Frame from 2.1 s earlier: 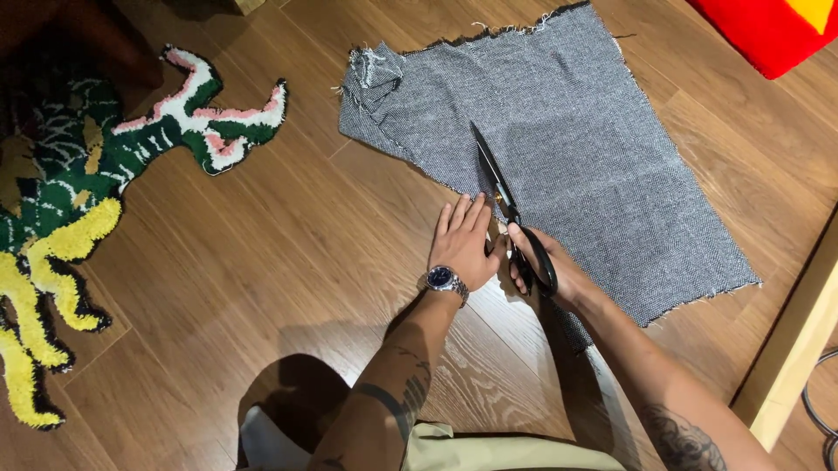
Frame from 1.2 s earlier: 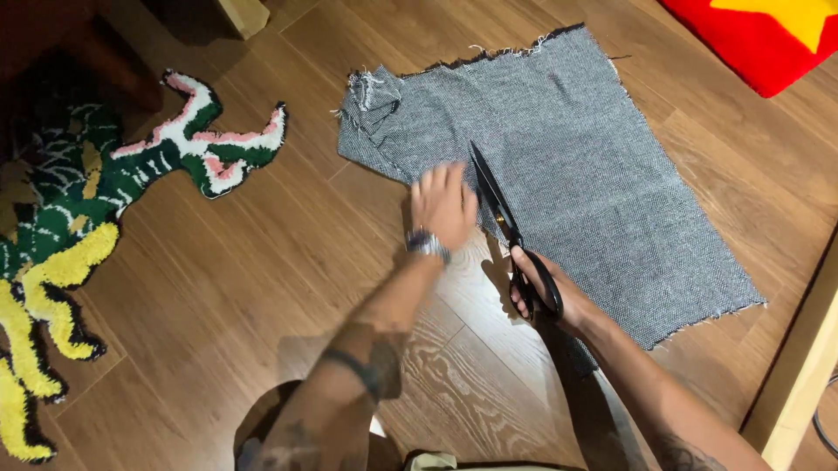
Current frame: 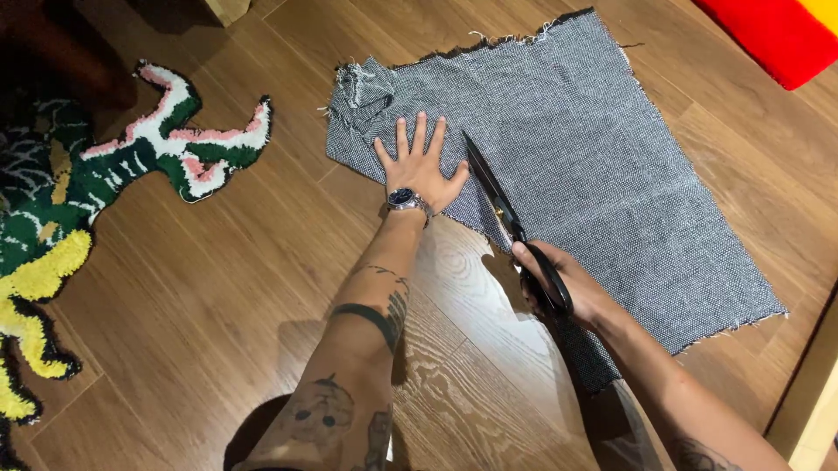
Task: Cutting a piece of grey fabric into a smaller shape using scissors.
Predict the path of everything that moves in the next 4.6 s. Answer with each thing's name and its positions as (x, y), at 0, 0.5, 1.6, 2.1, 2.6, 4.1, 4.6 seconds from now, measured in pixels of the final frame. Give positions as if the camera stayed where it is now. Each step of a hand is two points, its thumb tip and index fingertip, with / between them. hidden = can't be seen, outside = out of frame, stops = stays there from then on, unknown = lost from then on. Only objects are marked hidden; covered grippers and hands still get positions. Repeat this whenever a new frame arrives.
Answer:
black tailor scissors: (508, 220) (509, 217) (503, 203) (501, 203) (492, 188) (483, 179) (483, 180)
right hand: (518, 242)/(518, 273) (520, 240)/(519, 268) (515, 225)/(511, 253) (511, 224)/(509, 254) (499, 210)/(497, 242) (490, 196)/(486, 228) (492, 197)/(485, 228)

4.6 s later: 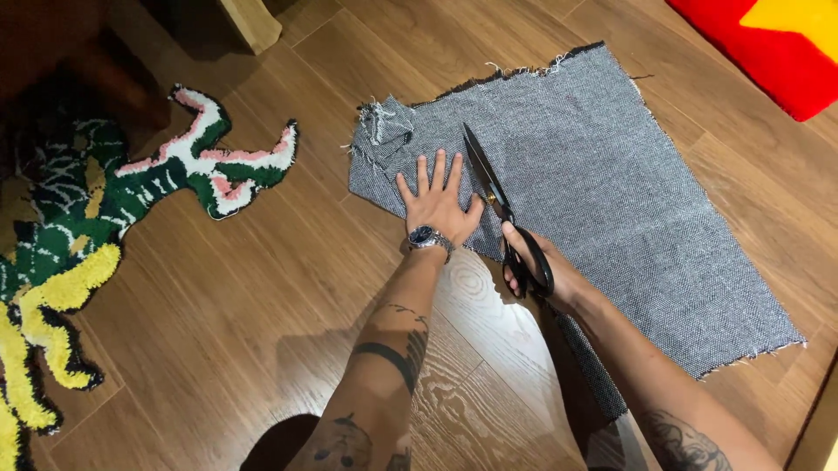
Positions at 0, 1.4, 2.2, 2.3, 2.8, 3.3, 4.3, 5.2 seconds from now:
black tailor scissors: (500, 205) (490, 174) (486, 166) (485, 164) (480, 155) (586, 188) (544, 321) (555, 345)
small grey fabric scrap: (412, 167) (412, 167) (412, 167) (412, 167) (412, 167) (406, 182) (422, 348) (437, 338)
right hand: (508, 222)/(502, 252) (499, 191)/(497, 221) (495, 185)/(495, 215) (492, 180)/(494, 210) (484, 165)/(487, 196) (577, 223)/(584, 236) (570, 377)/(588, 350) (588, 422)/(594, 365)

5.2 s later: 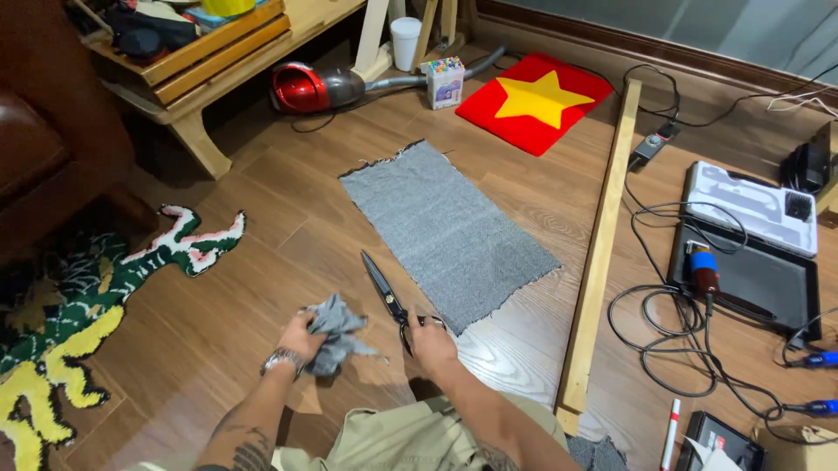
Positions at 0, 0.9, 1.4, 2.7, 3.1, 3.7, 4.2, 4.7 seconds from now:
black tailor scissors: (392, 302) (390, 329) (390, 329) (400, 305) (445, 296) (504, 255) (502, 268) (492, 272)
large grey fabric piece: (444, 230) (444, 230) (444, 230) (445, 233) (388, 227) (372, 253) (365, 258) (369, 266)
small grey fabric scrap: (334, 334) (637, 423) (588, 467) (626, 454) stops
left hand: (326, 334)/(320, 323) (533, 347)/(537, 334) (458, 341)/(460, 331) (388, 237)/(375, 211) (344, 251)/(316, 238) (429, 297)/(421, 269) (460, 316)/(451, 290) (343, 301)/(328, 278)
right hand: (417, 343)/(417, 310) (637, 425)/(664, 391) outside/(591, 458) (428, 353)/(426, 331) (473, 332)/(458, 317) (498, 297)/(504, 291) (502, 308)/(512, 300) (498, 307)/(507, 298)

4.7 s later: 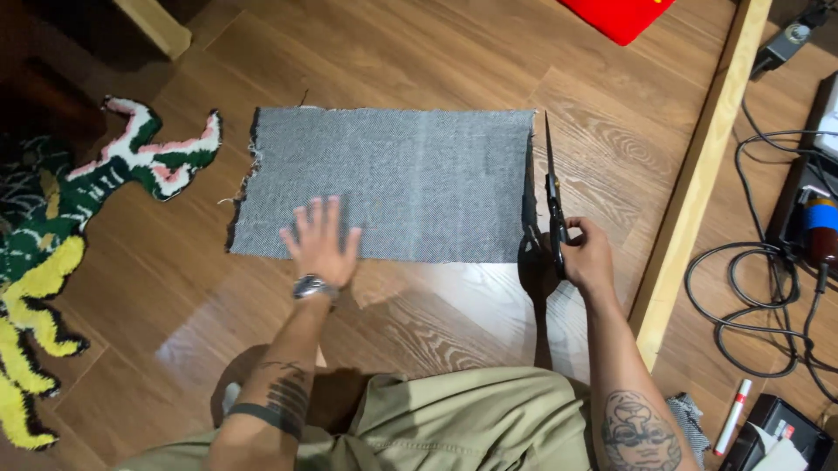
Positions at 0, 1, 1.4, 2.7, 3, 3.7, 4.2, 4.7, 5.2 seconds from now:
black tailor scissors: (554, 203) (507, 202) (506, 200) (568, 193) (592, 202) (585, 199) (588, 199) stops
left hand: (355, 230)/(334, 199) (313, 261)/(281, 239) stops
right hand: (549, 242)/(561, 229) (520, 245)/(538, 229) (527, 246)/(536, 228) (562, 232)/(579, 234) (586, 240)/(602, 238) (579, 244)/(599, 231) (582, 245)/(594, 236) (574, 242)/(602, 225) (530, 237)/(549, 200)

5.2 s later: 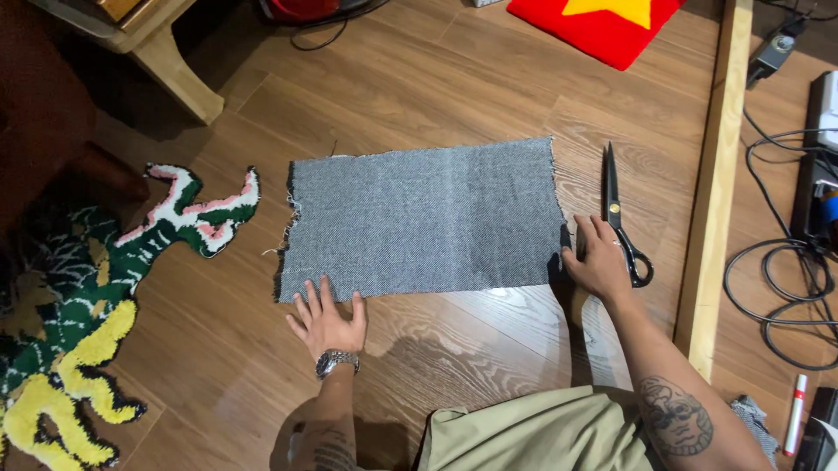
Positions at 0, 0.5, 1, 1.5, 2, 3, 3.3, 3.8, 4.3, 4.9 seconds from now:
black tailor scissors: (614, 213) (614, 213) (614, 213) (614, 213) (614, 213) (608, 214) (634, 246) outside outside outside
small grey fabric scrap: (752, 424) (752, 424) (752, 424) (752, 424) (752, 424) (752, 424) (752, 424) (752, 424) (756, 464) (800, 470)
left hand: (357, 294)/(324, 277) (358, 294)/(324, 278) (357, 293)/(324, 276) (358, 294)/(324, 277) (361, 295)/(329, 273) (514, 330)/(502, 331) (594, 294)/(580, 290) (778, 435)/(761, 399) (771, 428)/(742, 421) outside/(808, 422)
right hand: (564, 252)/(576, 215) (563, 255)/(576, 220) (562, 256)/(573, 223) (562, 256)/(574, 223) (565, 257)/(576, 227) (605, 256)/(617, 253) (630, 275)/(632, 266) outside outside outside

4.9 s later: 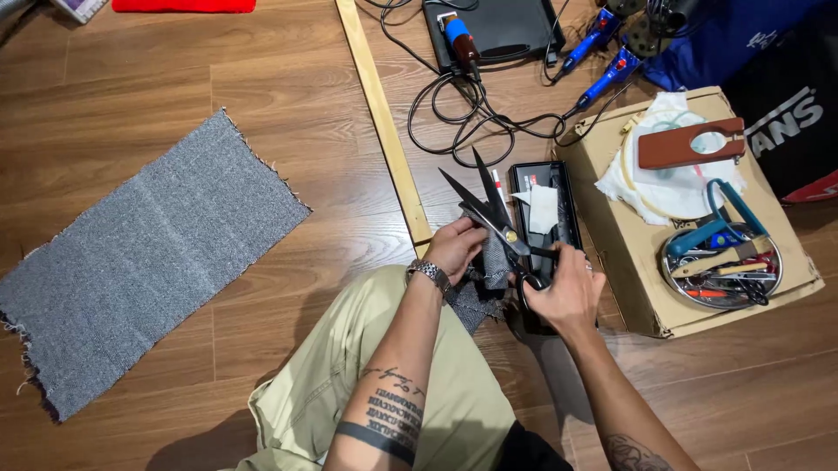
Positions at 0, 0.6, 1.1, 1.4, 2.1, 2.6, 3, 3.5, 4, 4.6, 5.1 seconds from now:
black tailor scissors: (509, 238) (501, 239) (511, 248) (535, 269) (526, 239) (509, 236) (509, 247) (555, 298) (539, 247) (508, 247) (528, 266)
small grey fabric scrap: (487, 253) (481, 247) (480, 242) (481, 242) (487, 230) (488, 228) (485, 236) (479, 236) (495, 228) (480, 238) (484, 242)
left hand: (492, 231)/(481, 216) (480, 216)/(473, 214) (475, 212)/(471, 212) (474, 206)/(469, 208) (463, 201)/(470, 201) (486, 219)/(487, 209) (486, 215)/(484, 220) (469, 202)/(468, 207) (480, 207)/(483, 207) (478, 214)/(473, 220) (477, 217)/(474, 224)
right hand: (522, 281)/(551, 247) (511, 280)/(539, 244) (523, 292)/(551, 255) (545, 311)/(575, 270) (576, 265)/(506, 277) (565, 255)/(493, 281) (559, 265)/(498, 296) (613, 332)/(546, 343) (535, 299)/(564, 265) (518, 289)/(552, 250) (540, 312)/(572, 272)

